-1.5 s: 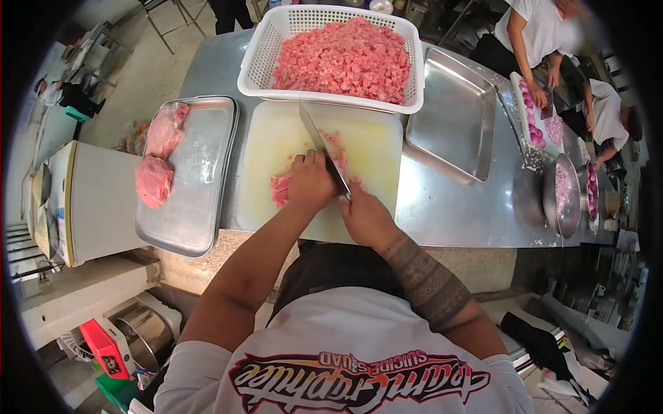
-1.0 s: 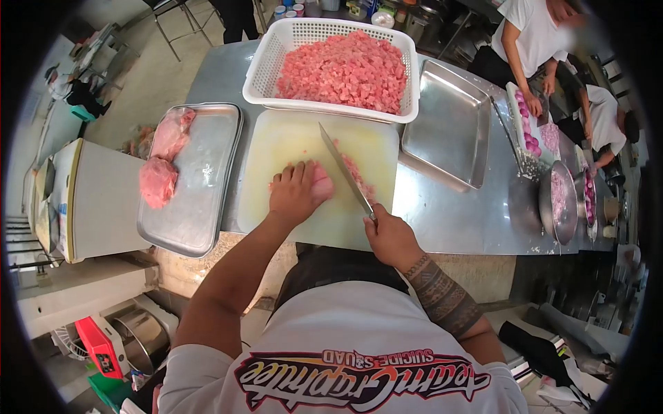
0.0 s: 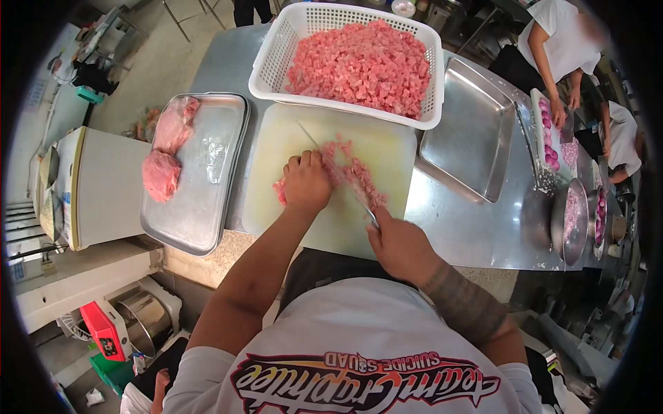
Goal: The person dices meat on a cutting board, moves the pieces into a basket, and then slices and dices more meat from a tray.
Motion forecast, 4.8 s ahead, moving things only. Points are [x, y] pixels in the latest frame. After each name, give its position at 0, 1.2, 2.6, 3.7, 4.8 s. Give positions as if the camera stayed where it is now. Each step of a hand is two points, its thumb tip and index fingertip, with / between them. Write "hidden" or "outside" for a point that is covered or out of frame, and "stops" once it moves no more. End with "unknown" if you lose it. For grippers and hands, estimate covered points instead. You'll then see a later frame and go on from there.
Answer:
steel cleaver: [340, 176] [340, 190] [331, 170] [309, 169] [300, 181]
left hand: [326, 171]/[316, 159] [325, 184]/[309, 163] [303, 175]/[300, 165] [297, 178]/[296, 169] [289, 185]/[290, 177]
right hand: [371, 233]/[378, 221] [371, 247]/[379, 234] [355, 219]/[363, 211] [333, 216]/[341, 206] [327, 233]/[337, 222]

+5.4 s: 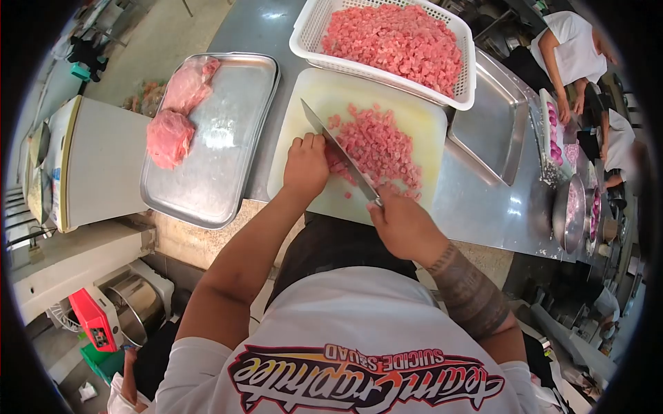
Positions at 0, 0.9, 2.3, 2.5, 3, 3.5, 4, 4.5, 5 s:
steel cleaver: [341, 153] [327, 154] [314, 152] [302, 131] [302, 129] [317, 153] [309, 150] [323, 138] [407, 190]
batch of cut meat pieces: [373, 148] [367, 149] [360, 153] [364, 150] [363, 152] [360, 155] [360, 155] [374, 158] [366, 145]
left hand: [320, 154]/[320, 145] [322, 161]/[316, 149] [307, 166]/[310, 158] [306, 164]/[311, 157] [302, 163]/[306, 157] [304, 170]/[305, 165] [305, 166]/[305, 163] [305, 183]/[325, 162] [341, 159]/[338, 114]
right hand: [371, 201]/[378, 191] [354, 202]/[365, 199] [339, 203]/[349, 202] [325, 176]/[337, 172] [321, 174]/[332, 170] [340, 206]/[350, 203] [327, 195]/[338, 190] [366, 202]/[371, 195] [449, 246]/[446, 223]

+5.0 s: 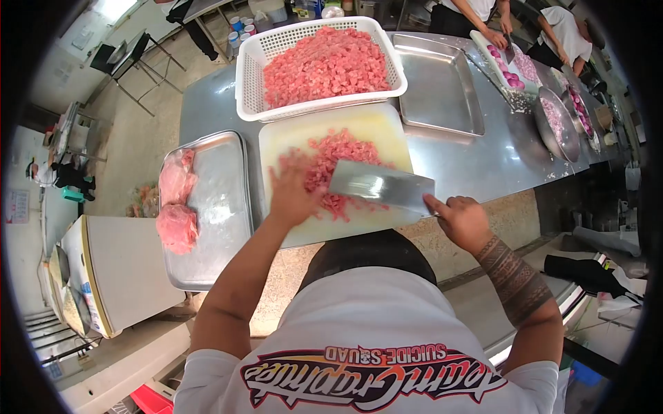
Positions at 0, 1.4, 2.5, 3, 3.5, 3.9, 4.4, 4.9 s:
steel cleaver: [383, 187] [373, 169] [437, 198] [375, 169] [323, 166] [369, 138] [422, 179] [365, 158]
batch of cut meat pieces: [334, 168] [352, 171] [330, 164] [352, 180] [331, 193] [338, 46] hidden hidden
left hand: [320, 188]/[300, 153] [400, 194]/[373, 167] [323, 141]/[316, 120] [352, 199]/[350, 156] [349, 202]/[319, 169] [343, 50]/[325, 24] [322, 109]/[296, 84] [291, 221]/[273, 211]
right hand: [445, 216]/[431, 197] [395, 221]/[392, 219] [454, 238]/[451, 237] [396, 207]/[396, 202] [337, 228]/[340, 223] [397, 198]/[392, 190] [442, 226]/[443, 223] [407, 191]/[403, 186]

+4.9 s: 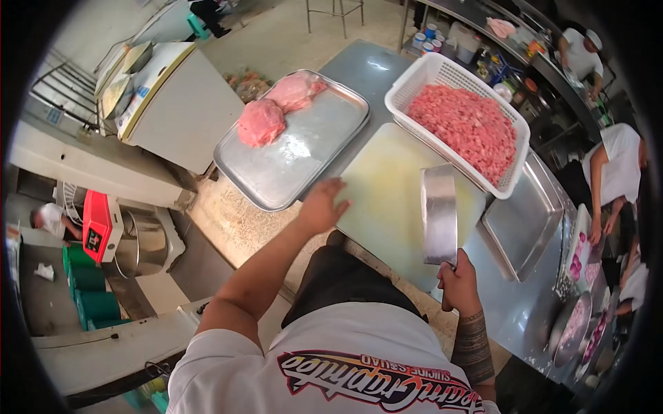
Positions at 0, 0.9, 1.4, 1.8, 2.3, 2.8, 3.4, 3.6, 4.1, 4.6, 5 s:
steel cleaver: [439, 215] [308, 121] [309, 121] [315, 130] [305, 123] [305, 120] [352, 175] [370, 174] [338, 138] [330, 146] [332, 143]
round dark red meat slab: [261, 122] [272, 133] [275, 133] [284, 141] [279, 137] [275, 129] [290, 119] [295, 124] [300, 130] stops
pale pink meat slab: [296, 91] [296, 91] [298, 91] [314, 101] [314, 101] [313, 95] [346, 114] [348, 115] [352, 115] stops
left hand: [348, 203]/[343, 184] [248, 108]/[240, 127] [262, 104]/[269, 115] [278, 115]/[281, 128] [279, 110]/[278, 118] [284, 104]/[276, 112] [296, 159]/[294, 142] [276, 121]/[264, 112] [290, 112]/[296, 112] [278, 97]/[294, 108] [299, 113]/[306, 111]
right hand: [443, 265]/[443, 259] [327, 153]/[334, 149] [325, 154]/[333, 152] [329, 166]/[337, 161] [317, 162]/[322, 152] [313, 170]/[318, 157] [380, 211]/[384, 211] [395, 224]/[403, 216] [361, 179]/[365, 171] [360, 186]/[360, 177] [368, 180]/[367, 172]

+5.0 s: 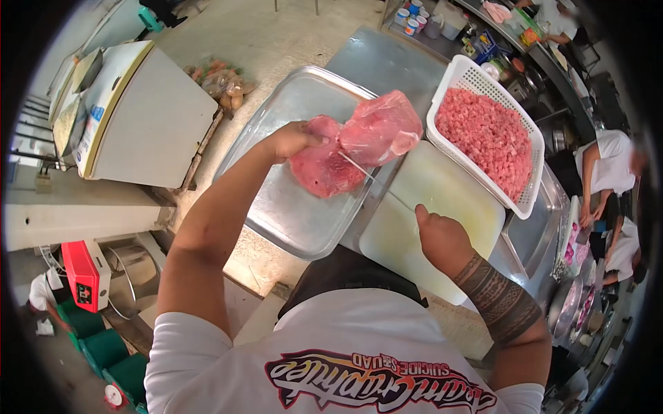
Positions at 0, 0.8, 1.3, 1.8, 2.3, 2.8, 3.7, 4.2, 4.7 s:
steel cleaver: [379, 183] [402, 182] [361, 170] [374, 153] [392, 87] [376, 161] [423, 192] [419, 194] [452, 260]
round dark red meat slab: [325, 158] [337, 174] [339, 174] [346, 181] [352, 174] [349, 179] [326, 179] [329, 190] [342, 202]
pale pink meat slab: [381, 128] [381, 129] [384, 132] [388, 123] [367, 124] [380, 120] [375, 134] [376, 139] [403, 185]
left hand: [329, 140]/[329, 131] [325, 172]/[317, 155] [331, 181]/[309, 152] [336, 181]/[321, 155] [340, 179]/[324, 159] [342, 180]/[332, 154] [313, 174]/[320, 149] [324, 176]/[336, 150] [360, 251]/[375, 225]
right hand: [427, 230]/[425, 221] [425, 251]/[430, 238] [383, 218]/[384, 192] [413, 185]/[411, 177] [401, 184]/[400, 157] [412, 196]/[407, 184] [438, 237]/[443, 234] [437, 235]/[436, 231] [468, 295]/[467, 289]

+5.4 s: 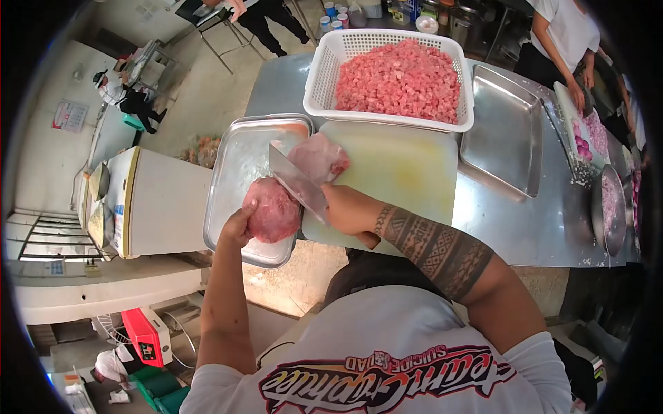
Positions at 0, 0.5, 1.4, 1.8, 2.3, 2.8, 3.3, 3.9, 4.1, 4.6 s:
steel cleaver: [300, 184] [292, 187] [435, 210] [435, 205] [441, 205] [444, 212] [445, 209] [437, 203] [437, 202] [436, 196]
round dark red meat slab: [272, 210] [262, 196] [333, 268] [322, 272] [331, 224] [339, 208] stops
pale pink meat slab: [318, 159] [318, 159] [318, 159] [318, 159] [318, 159] [314, 159] [313, 162] [323, 163] [348, 165] [345, 166]
left hand: [253, 200]/[263, 203] [262, 187]/[235, 178] [336, 233]/[307, 216] [330, 232]/[296, 211] [393, 237]/[411, 215] [324, 191]/[320, 149] [311, 195]/[289, 150] [309, 166]/[319, 155] [326, 175]/[313, 158] [241, 250]/[249, 256]
right hand: [328, 209]/[328, 194] [324, 227]/[322, 214] [451, 251]/[455, 241] [453, 242]/[455, 232] [452, 247]/[457, 238] [449, 256]/[455, 248] [446, 252]/[454, 242] [440, 250]/[449, 244] [443, 247]/[451, 240] [446, 241]/[454, 228]

